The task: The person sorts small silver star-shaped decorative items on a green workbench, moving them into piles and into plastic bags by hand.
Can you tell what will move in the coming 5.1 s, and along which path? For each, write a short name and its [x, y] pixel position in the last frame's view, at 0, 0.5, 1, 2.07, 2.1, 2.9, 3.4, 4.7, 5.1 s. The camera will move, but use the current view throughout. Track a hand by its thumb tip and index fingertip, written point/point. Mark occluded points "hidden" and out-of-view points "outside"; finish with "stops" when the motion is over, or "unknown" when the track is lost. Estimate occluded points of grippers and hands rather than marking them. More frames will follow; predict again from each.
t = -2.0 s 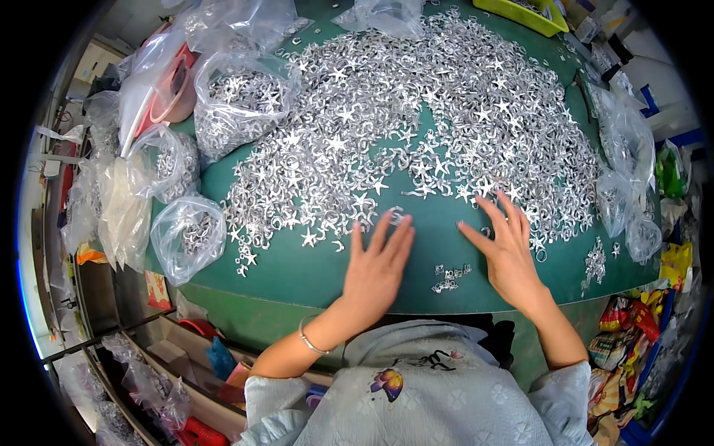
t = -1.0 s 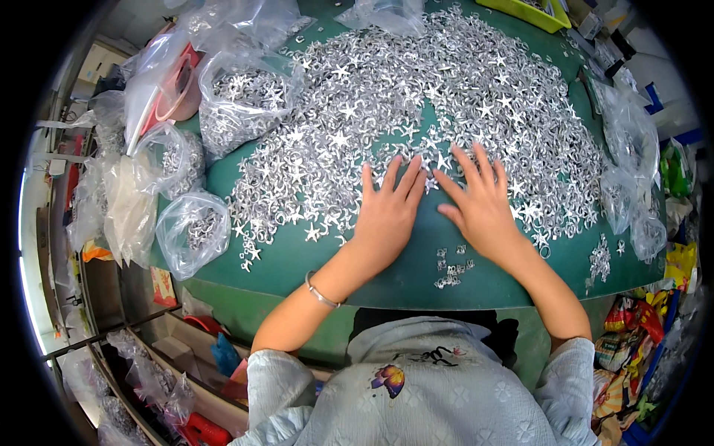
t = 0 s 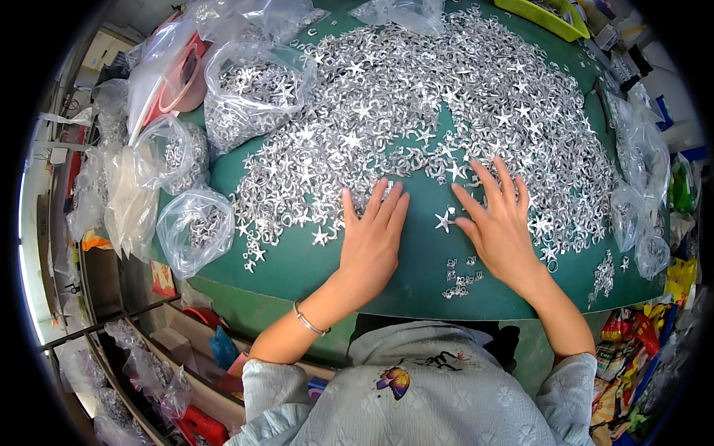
left hand: [383, 230]/[400, 194] [381, 233]/[399, 198] [421, 294]/[449, 263] [394, 243]/[417, 209] [396, 246]/[418, 213] [372, 252]/[392, 225] [386, 239]/[398, 211] [388, 209]/[389, 177] [378, 223]/[383, 192]
right hand: [457, 219]/[456, 188] [431, 237]/[428, 204] [466, 278]/[461, 243] [449, 228]/[444, 196] [450, 224]/[445, 193] [432, 223]/[430, 192] [452, 261]/[448, 222] [424, 190]/[418, 164] [430, 211]/[418, 183]

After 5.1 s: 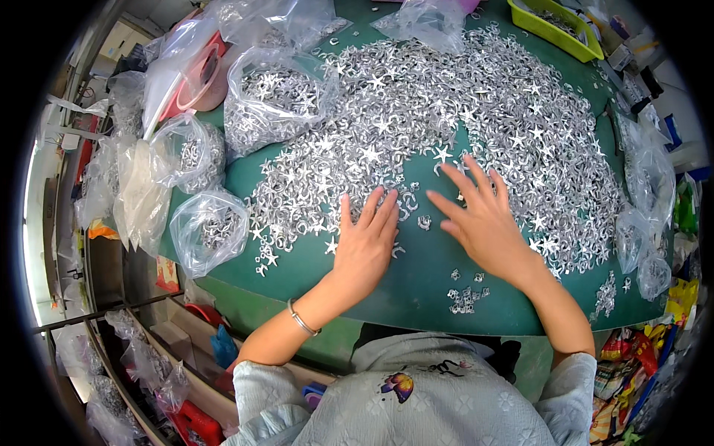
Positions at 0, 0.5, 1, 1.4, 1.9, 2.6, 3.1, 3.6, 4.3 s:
bunch of small square silver charms: [466, 298] [466, 298] [466, 298] [466, 298] [466, 298] [466, 298] [466, 298] [458, 299] [444, 332]
left hand: [392, 235]/[399, 205] [406, 250]/[418, 223] [409, 249]/[416, 225] [404, 250]/[417, 218] [393, 254]/[415, 220] [394, 255]/[419, 219] [426, 300]/[457, 264] [439, 338]/[456, 336] [445, 313]/[467, 318]
right hand: [443, 226]/[433, 199] [454, 206]/[414, 187] [452, 198]/[415, 178] [477, 223]/[442, 203] [473, 237]/[435, 217] [476, 270]/[450, 247] [472, 295]/[468, 258] [455, 322]/[451, 275] [499, 307]/[504, 298]

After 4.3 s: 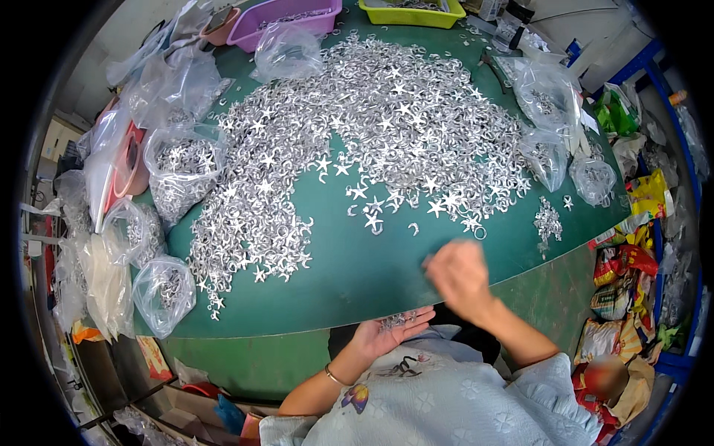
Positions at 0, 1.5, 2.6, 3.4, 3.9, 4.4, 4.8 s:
bunch of small square silver charms: [397, 321] [514, 284] [510, 280] [501, 287] [506, 284] [512, 280] [514, 279]
cluster of tiny silver charms: [547, 222] [530, 240] hidden hidden hidden hidden hidden
left hand: [391, 304]/[416, 301] [511, 264]/[522, 265] [508, 253]/[531, 255] [507, 258]/[528, 259] [509, 259]/[529, 260] [505, 263]/[524, 264] [506, 264]/[521, 266]
right hand: [431, 276]/[430, 266] [514, 253]/[522, 226] [513, 285]/[516, 278] [508, 294]/[510, 276] [501, 299]/[502, 288] [497, 290]/[503, 281] [507, 287]/[514, 283]

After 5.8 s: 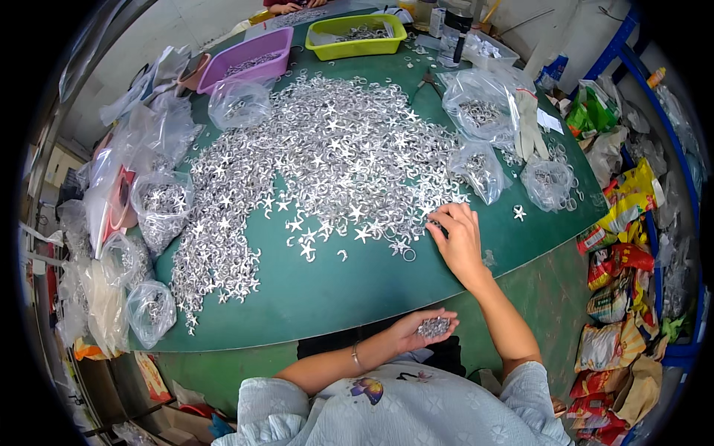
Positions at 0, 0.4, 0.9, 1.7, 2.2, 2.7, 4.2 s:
bunch of small square silver charms: [433, 327] [413, 340] [381, 320] [379, 287] [492, 213] hidden hidden
left hand: [441, 309]/[453, 315] [423, 321]/[437, 331] [383, 296]/[405, 300] [376, 266]/[389, 257] [494, 195]/[504, 192] [534, 153]/[540, 159] [312, 297]/[298, 271]
right hand: [429, 228]/[431, 221] [429, 223]/[429, 219] [404, 221]/[403, 219] [434, 261]/[431, 243] [544, 197]/[559, 191] [546, 198]/[552, 184] [320, 240]/[331, 204]

